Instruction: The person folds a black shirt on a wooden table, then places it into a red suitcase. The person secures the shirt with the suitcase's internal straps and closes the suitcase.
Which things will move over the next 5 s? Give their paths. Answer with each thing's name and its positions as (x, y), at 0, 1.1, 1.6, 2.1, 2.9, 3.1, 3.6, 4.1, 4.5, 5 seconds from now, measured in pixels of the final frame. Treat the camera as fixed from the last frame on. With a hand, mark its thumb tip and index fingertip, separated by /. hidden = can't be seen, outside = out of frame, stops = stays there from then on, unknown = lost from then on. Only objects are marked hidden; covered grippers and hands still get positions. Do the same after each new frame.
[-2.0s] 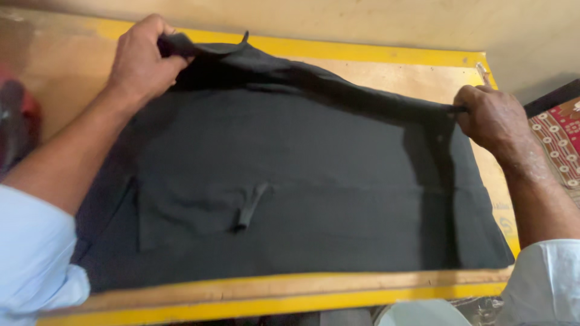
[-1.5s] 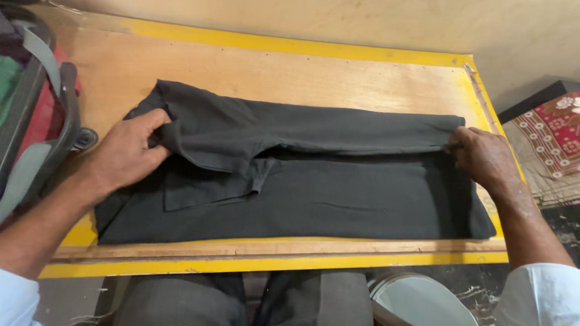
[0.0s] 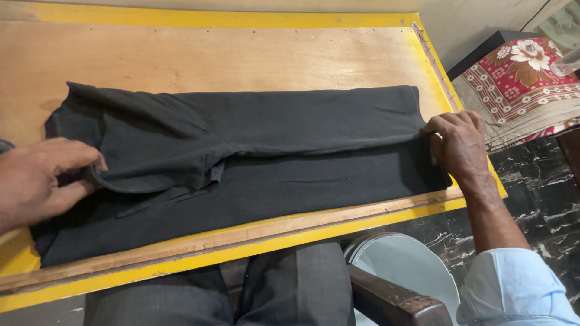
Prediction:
black shirt: (249, 163) (253, 172) (256, 165) (251, 172) (243, 178) (234, 178) (238, 176) (238, 180) (238, 184) (244, 174)
left hand: (96, 184)/(99, 168) (161, 149)/(124, 97) (72, 107)/(55, 93) (73, 102)/(56, 100) (121, 202)/(93, 217) (110, 203)/(89, 213) (109, 226)/(102, 221) (135, 255)/(136, 250) (132, 283)/(134, 284) (164, 159)/(152, 122)
right hand: (433, 137)/(429, 132) (382, 120)/(408, 94) (366, 124)/(387, 102) (362, 120)/(383, 103) (191, 143)/(173, 123) (162, 137)/(147, 116) (168, 129)/(154, 112) (168, 130)/(159, 114) (171, 133)/(161, 117) (211, 206)/(203, 197)

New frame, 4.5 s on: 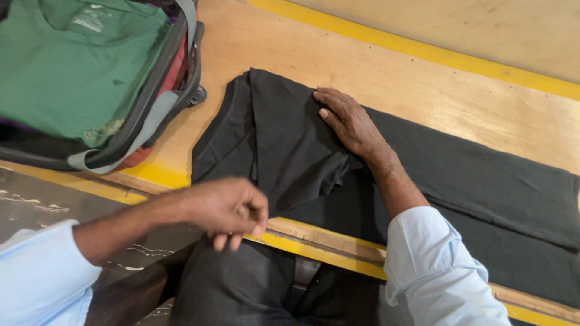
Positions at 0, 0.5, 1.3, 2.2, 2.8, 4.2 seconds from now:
black shirt: (370, 181) (377, 175) (374, 173) (374, 172) (372, 171) (380, 175)
left hand: (258, 228)/(257, 229) (306, 132)/(308, 96) (305, 138)/(308, 101) (306, 138)/(309, 100) (305, 137)/(308, 99) (256, 213)/(288, 172)
right hand: (321, 112)/(317, 95) (341, 191)/(337, 180) (363, 207)/(351, 196) (386, 165)/(381, 163) (378, 168)/(374, 162) (358, 201)/(354, 188)

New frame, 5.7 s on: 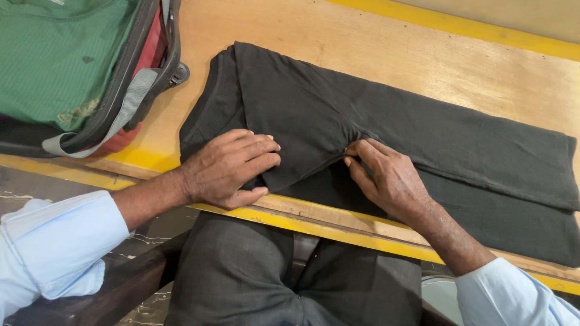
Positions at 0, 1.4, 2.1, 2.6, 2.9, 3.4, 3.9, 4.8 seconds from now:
black shirt: (367, 152) (368, 153) (364, 152) (377, 161) (358, 152) (358, 153) (362, 157) (368, 164)
left hand: (264, 192)/(275, 159) (291, 78)/(281, 74) (303, 120)/(308, 92) (296, 125)/(289, 71) (277, 92)/(268, 49) (268, 95)/(255, 53) (266, 94)/(257, 54) (562, 156)/(569, 128)
right hand: (348, 163)/(351, 156) (357, 131)/(366, 123) (341, 148)/(344, 132) (359, 158)/(359, 136) (430, 123)/(449, 94) (524, 140)/(570, 113) (579, 163)/outside outside

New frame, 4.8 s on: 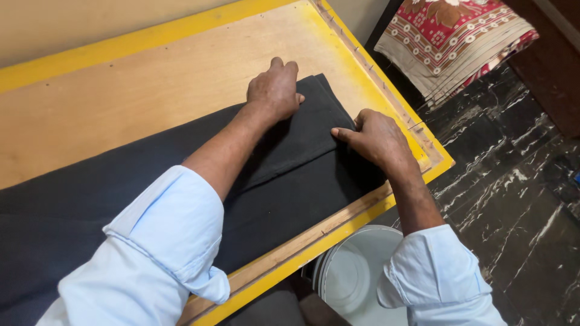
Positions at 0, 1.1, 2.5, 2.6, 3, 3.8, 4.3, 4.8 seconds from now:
black shirt: (163, 217) (163, 220) (157, 212) (156, 212) (105, 231) (74, 253) (75, 250) (58, 260)
left hand: (301, 100)/(290, 78) (289, 87)/(289, 80) (200, 217)/(179, 164) (200, 217)/(180, 164) (200, 219)/(177, 167) (103, 258)/(66, 208) (106, 255)/(66, 207) (95, 250)/(63, 208)
right hand: (334, 134)/(361, 138) (331, 131)/(331, 70) (322, 125)/(314, 77) (317, 124)/(312, 71) (214, 149)/(181, 73) (140, 203)/(92, 155) (136, 214)/(91, 162) (104, 274)/(77, 208)

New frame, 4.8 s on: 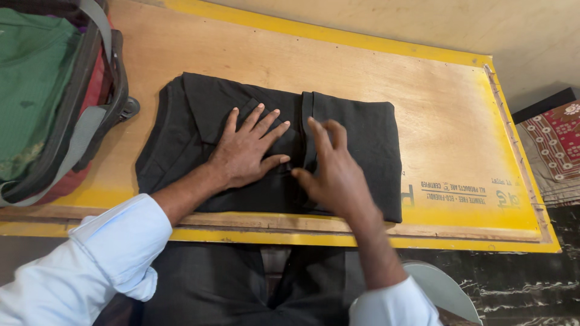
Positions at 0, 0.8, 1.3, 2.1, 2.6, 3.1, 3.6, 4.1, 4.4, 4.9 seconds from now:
left hand: (286, 160)/(286, 122) (307, 93)/(306, 69) (306, 90)/(307, 71) (337, 153)/(315, 103) (338, 154)/(318, 104) stops
right hand: (296, 178)/(313, 126) (310, 211)/(304, 191) (309, 218)/(300, 198) (369, 98)/(374, 100) (369, 95)/(373, 97) (369, 98)/(378, 106) (378, 93)/(383, 92) (330, 166)/(356, 123) (346, 170)/(377, 126) (368, 200)/(394, 149)

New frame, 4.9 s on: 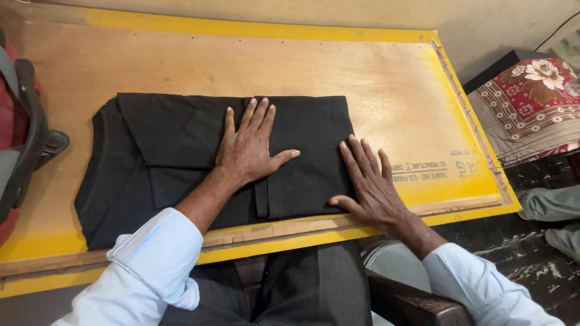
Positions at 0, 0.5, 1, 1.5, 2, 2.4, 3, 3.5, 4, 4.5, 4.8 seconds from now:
black shirt: (222, 163) (224, 162) (223, 163) (224, 161) (220, 160) (219, 162) (220, 165) (224, 163) (223, 160) (227, 160) (242, 164)
left hand: (296, 155)/(270, 107) (297, 155)/(271, 106) (297, 156)/(271, 108) (297, 154)/(268, 105) (297, 153)/(269, 105) (296, 152)/(268, 104) (296, 152)/(267, 105) (298, 154)/(271, 107) (303, 186)/(281, 122) (303, 175)/(277, 116) (311, 166)/(277, 119)
right hand: (330, 198)/(347, 144) (338, 178)/(356, 127) (329, 133)/(346, 101) (296, 284)/(261, 267) (294, 293)/(280, 269) (374, 210)/(373, 196) (370, 210)/(370, 199) (381, 210)/(379, 196) (340, 147)/(352, 119) (328, 157)/(325, 117) (341, 162)/(340, 116)

